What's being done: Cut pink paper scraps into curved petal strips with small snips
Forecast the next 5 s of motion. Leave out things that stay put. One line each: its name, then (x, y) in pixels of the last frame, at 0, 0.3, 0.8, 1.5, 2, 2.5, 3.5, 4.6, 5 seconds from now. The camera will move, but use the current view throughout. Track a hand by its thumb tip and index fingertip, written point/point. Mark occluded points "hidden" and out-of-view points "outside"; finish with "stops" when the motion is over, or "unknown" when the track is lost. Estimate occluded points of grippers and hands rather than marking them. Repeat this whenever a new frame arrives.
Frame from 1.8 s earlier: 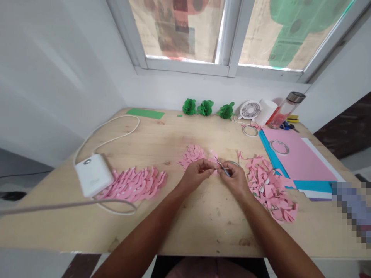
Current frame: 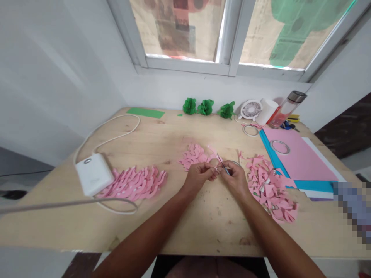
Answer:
curved pink paper piece: (216, 158) (216, 158) (216, 158) (215, 158) (215, 159) (216, 161) (216, 162) (209, 163) (208, 165)
left hand: (217, 170)/(217, 172) (218, 170)/(217, 172) (218, 171)/(218, 172) (218, 171)/(216, 173) (216, 170)/(215, 172) (216, 170)/(214, 172) (218, 171)/(216, 174) (214, 166)/(207, 155) (210, 168)/(207, 154)
right hand: (219, 169)/(218, 170) (219, 169)/(218, 170) (219, 169)/(218, 171) (219, 170)/(219, 173) (219, 171)/(216, 171) (222, 166)/(223, 161) (219, 169)/(220, 160) (214, 174)/(214, 165) (213, 174)/(212, 167)

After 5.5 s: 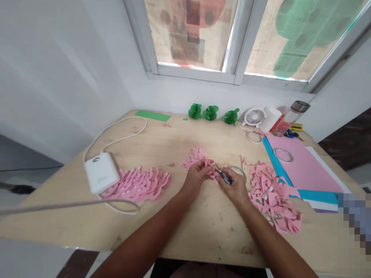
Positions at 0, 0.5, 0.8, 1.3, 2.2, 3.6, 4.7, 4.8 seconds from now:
curved pink paper piece: (212, 171) (213, 179) (215, 182) (212, 178) (212, 176) (209, 178) stops
left hand: (214, 168)/(213, 164) (217, 170)/(214, 174) (220, 173)/(217, 177) (215, 169)/(213, 174) stops
right hand: (217, 178)/(216, 174) (219, 175)/(218, 176) (220, 176)/(220, 179) (218, 176)/(220, 185) stops

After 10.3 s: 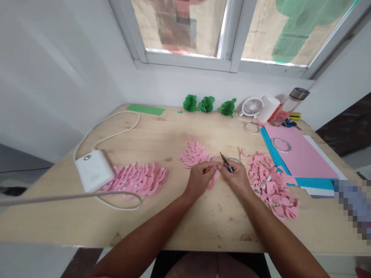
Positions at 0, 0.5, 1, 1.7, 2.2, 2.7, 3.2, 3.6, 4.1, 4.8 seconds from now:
small metal snips with blue grips: (227, 163) (227, 163) (224, 164) (224, 163) (221, 166) (219, 167) (223, 164) (231, 161) stops
curved pink paper piece: (214, 173) (214, 169) (208, 168) (204, 168) (202, 171) (202, 169) (202, 164) (203, 167) stops
left hand: (218, 168)/(221, 164) (216, 168)/(216, 158) (211, 166)/(211, 168) (210, 160)/(211, 164) (213, 163)/(211, 164) (212, 165)/(209, 166) (207, 161)/(202, 161) (211, 164)/(208, 166) (215, 167)/(211, 168) (215, 166)/(212, 166)
right hand: (219, 167)/(218, 169) (222, 165)/(220, 167) (223, 168)/(218, 163) (224, 167)/(221, 162) (222, 169)/(220, 166) (219, 171)/(218, 166) (224, 167)/(223, 161) (230, 163)/(233, 162) (219, 167)/(218, 168) (223, 165)/(221, 165)

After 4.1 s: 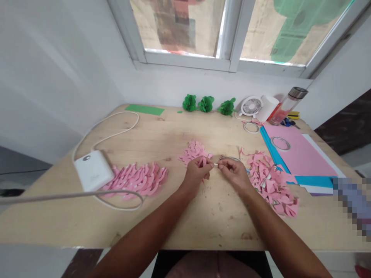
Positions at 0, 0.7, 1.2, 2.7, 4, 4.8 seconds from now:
curved pink paper piece: (205, 164) (205, 165) (204, 171) (213, 164) (212, 162) (213, 167)
left hand: (215, 166)/(211, 167) (216, 164)/(212, 165) (209, 155)/(212, 159) (214, 161)/(211, 151) (212, 161)/(211, 165) (213, 166)/(212, 168)
right hand: (219, 166)/(218, 167) (223, 164)/(221, 164) (216, 173)/(211, 168) (218, 171)/(215, 175) (221, 166)/(219, 170) (217, 169)/(219, 173)

